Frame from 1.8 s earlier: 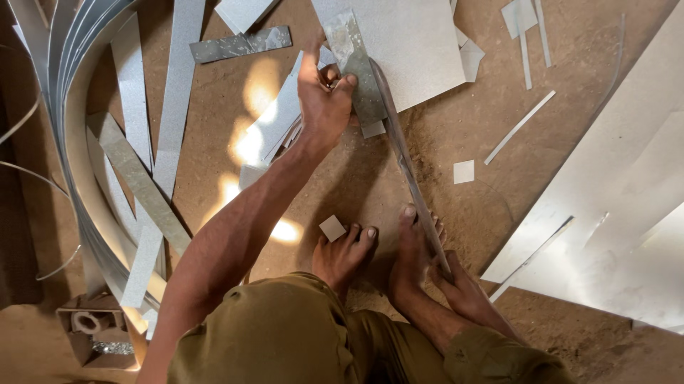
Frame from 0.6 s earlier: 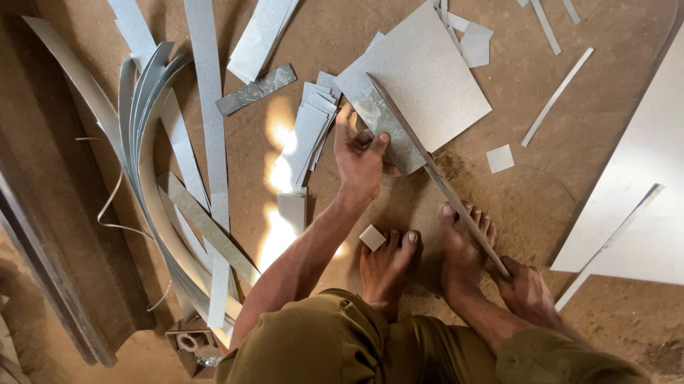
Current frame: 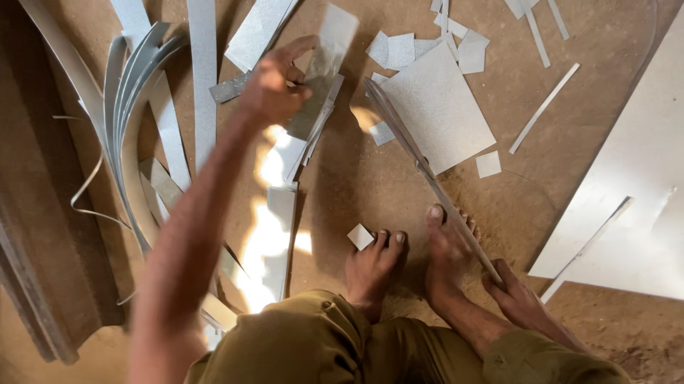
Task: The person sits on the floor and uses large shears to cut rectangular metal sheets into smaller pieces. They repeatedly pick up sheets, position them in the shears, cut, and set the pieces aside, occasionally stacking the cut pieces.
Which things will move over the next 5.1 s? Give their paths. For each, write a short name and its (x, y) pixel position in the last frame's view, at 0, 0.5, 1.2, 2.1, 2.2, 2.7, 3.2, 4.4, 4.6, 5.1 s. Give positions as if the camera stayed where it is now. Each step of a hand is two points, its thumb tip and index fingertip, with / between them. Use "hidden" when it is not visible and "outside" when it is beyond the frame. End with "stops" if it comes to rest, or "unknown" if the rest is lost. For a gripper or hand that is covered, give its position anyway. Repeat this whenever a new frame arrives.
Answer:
large metal shears: (426, 171) (437, 176) (425, 236) (425, 236) (425, 236) (425, 236) (432, 183) (436, 171) stops
dark mottled metal template strip: (315, 91) (344, 128) (316, 120) (390, 186) (390, 186) (388, 173) hidden (396, 127) (396, 125) (380, 120)
rectangular silver metal sheet: (438, 109) (438, 109) (449, 105) (402, 165) (400, 164) (402, 151) hidden (412, 86) (409, 86) (443, 120)
left hand: (312, 91)/(317, 38) (345, 123)/(373, 87) (319, 152)/(296, 115) (383, 189)/(367, 157) (382, 191)/(361, 159) (376, 169)/(354, 132) unknown
right hand: (483, 277)/(487, 276) (492, 277)/(496, 282) (437, 157)/(474, 105) (413, 227)/(429, 167) (412, 230)/(402, 191) (432, 232)/(447, 194) (455, 247)/(469, 249) (457, 232)/(479, 231) (492, 276)/(493, 276) (493, 272)/(498, 279)

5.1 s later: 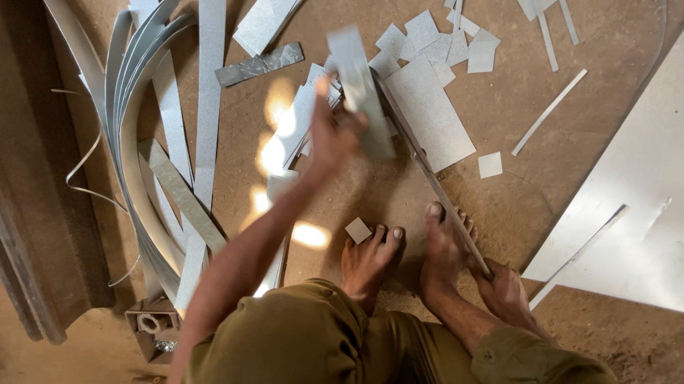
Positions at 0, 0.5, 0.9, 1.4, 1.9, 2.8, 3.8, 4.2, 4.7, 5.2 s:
large metal shears: (424, 165) (427, 164) (421, 175) (426, 219) (426, 219) (426, 219) (421, 169) (424, 162) (423, 168) (428, 177)
dark mottled metal template strip: (369, 112) (335, 114) (308, 116) (302, 111) (388, 185) (382, 176) (361, 74) (359, 71) (382, 119) (401, 161)
rectangular silver metal sheet: (431, 115) (431, 115) (431, 115) (422, 105) (394, 158) (383, 150) (380, 56) (379, 53) (390, 88) (418, 129)
left hand: (363, 118)/(338, 68) (334, 112)/(363, 75) (302, 116)/(314, 77) (300, 137)/(284, 97) (388, 179)/(370, 151) (374, 177)/(362, 150) (353, 68)/(320, 38) (351, 68)/(320, 28) (373, 120)/(356, 100) (388, 158)/(376, 138)
right hand: (473, 266)/(478, 273) (475, 266)/(479, 260) (465, 264)/(480, 265) (423, 129)/(458, 78) (404, 180)/(412, 154) (404, 214)/(403, 174) (424, 237)/(441, 230) (476, 276)/(479, 278) stops

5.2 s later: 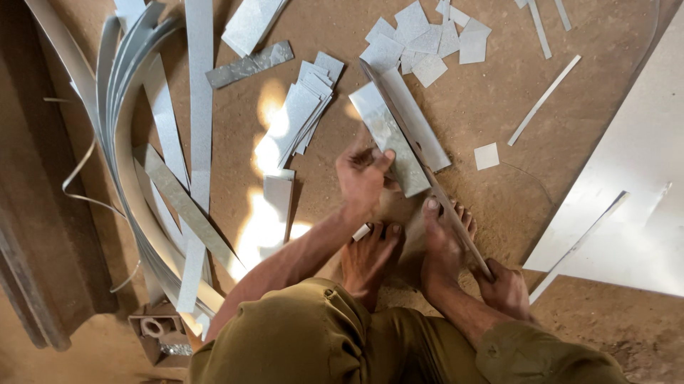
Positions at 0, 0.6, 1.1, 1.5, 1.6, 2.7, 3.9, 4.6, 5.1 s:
large metal shears: (426, 169) (425, 160) (418, 169) (421, 164) (438, 165) (502, 116) stops
dark mottled metal template strip: (398, 153) (331, 109) (292, 114) (294, 106) (270, 114) (254, 146) stops
stack of cut metal strips: (297, 112) (297, 112) (297, 112) (297, 112) (297, 112) (315, 80) (422, 125) (411, 150) (407, 153)
left hand: (385, 151)/(372, 131) (336, 101)/(358, 68) (286, 127)/(280, 88) (293, 134)/(276, 97) (279, 142)/(251, 104) (323, 92)/(318, 67) (407, 140)/(415, 79) (419, 143)/(419, 117) (417, 156)/(414, 122)
right hand: (474, 270)/(480, 272) (483, 273)/(485, 265) (472, 268)/(486, 266) (469, 267)/(475, 266) (476, 265)/(488, 268) (368, 95)/(390, 40) (416, 157)/(431, 88) (398, 168)/(396, 128) (399, 171)/(398, 136)

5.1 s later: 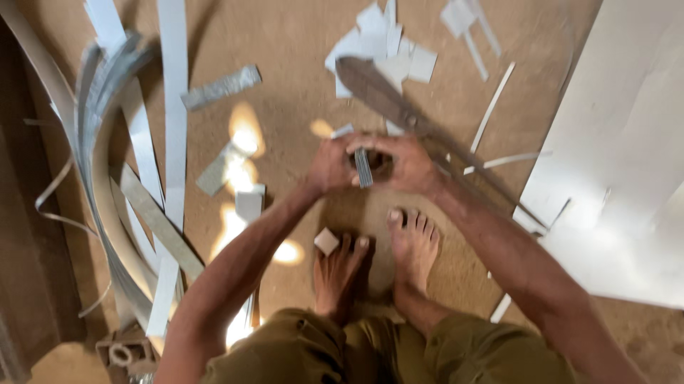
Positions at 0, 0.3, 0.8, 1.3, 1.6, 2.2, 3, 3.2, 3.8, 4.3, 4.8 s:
stack of cut metal strips: (363, 167) (396, 139) (389, 149) (387, 151) (388, 151) (387, 151) (386, 151) (388, 150) (394, 150) (393, 149) (387, 149)
left hand: (376, 172)/(372, 141) (402, 190)/(399, 153) (395, 185)/(399, 154) (394, 188)/(399, 161) (393, 188)/(399, 159) (391, 188)/(397, 161) (390, 188)/(393, 169) (391, 189)/(396, 167) (393, 188)/(399, 156) (391, 187)/(398, 158) (388, 188)/(389, 173)
right hand: (356, 184)/(351, 151) (390, 147)/(399, 121) (389, 169)/(401, 126) (388, 169)/(401, 125) (388, 169)/(400, 124) (389, 167)/(401, 124) (391, 167)/(404, 125) (395, 165)/(409, 126) (389, 170)/(403, 158) stops

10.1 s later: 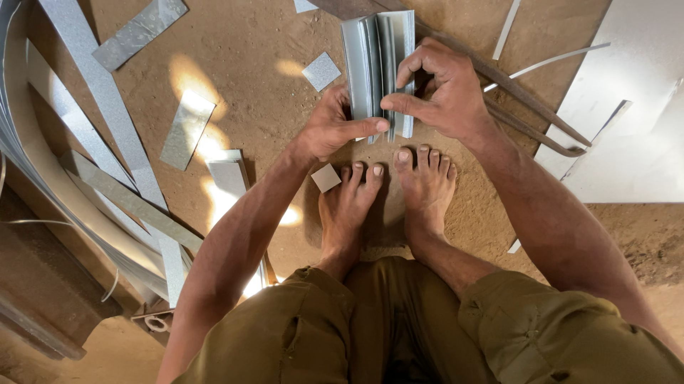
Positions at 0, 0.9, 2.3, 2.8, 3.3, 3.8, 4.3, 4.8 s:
right hand: (384, 104)/(403, 84) (385, 101)/(404, 81) (381, 108)/(400, 90) (381, 107)/(399, 87) (383, 101)/(400, 69) (378, 109)/(397, 72) stops

